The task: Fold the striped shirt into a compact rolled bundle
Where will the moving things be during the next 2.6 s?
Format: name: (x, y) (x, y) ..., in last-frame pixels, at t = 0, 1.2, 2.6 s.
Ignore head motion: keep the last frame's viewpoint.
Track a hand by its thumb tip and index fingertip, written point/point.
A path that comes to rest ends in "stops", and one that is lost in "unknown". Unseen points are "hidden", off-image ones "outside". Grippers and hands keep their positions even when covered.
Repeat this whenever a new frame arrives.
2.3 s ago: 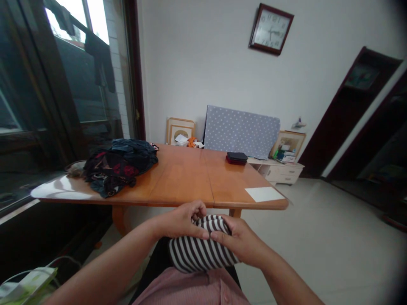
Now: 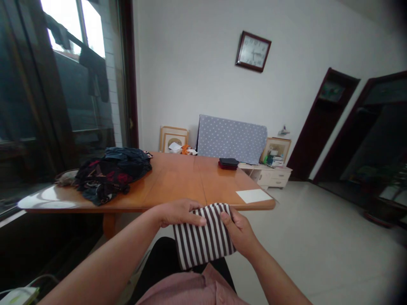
black-and-white striped shirt: (203, 236) (211, 214) (213, 214)
left hand: (206, 219)/(208, 220) (207, 228)/(217, 217) (204, 211)/(204, 211)
right hand: (225, 214)/(217, 211) (222, 215)/(220, 214) (229, 213)/(225, 213)

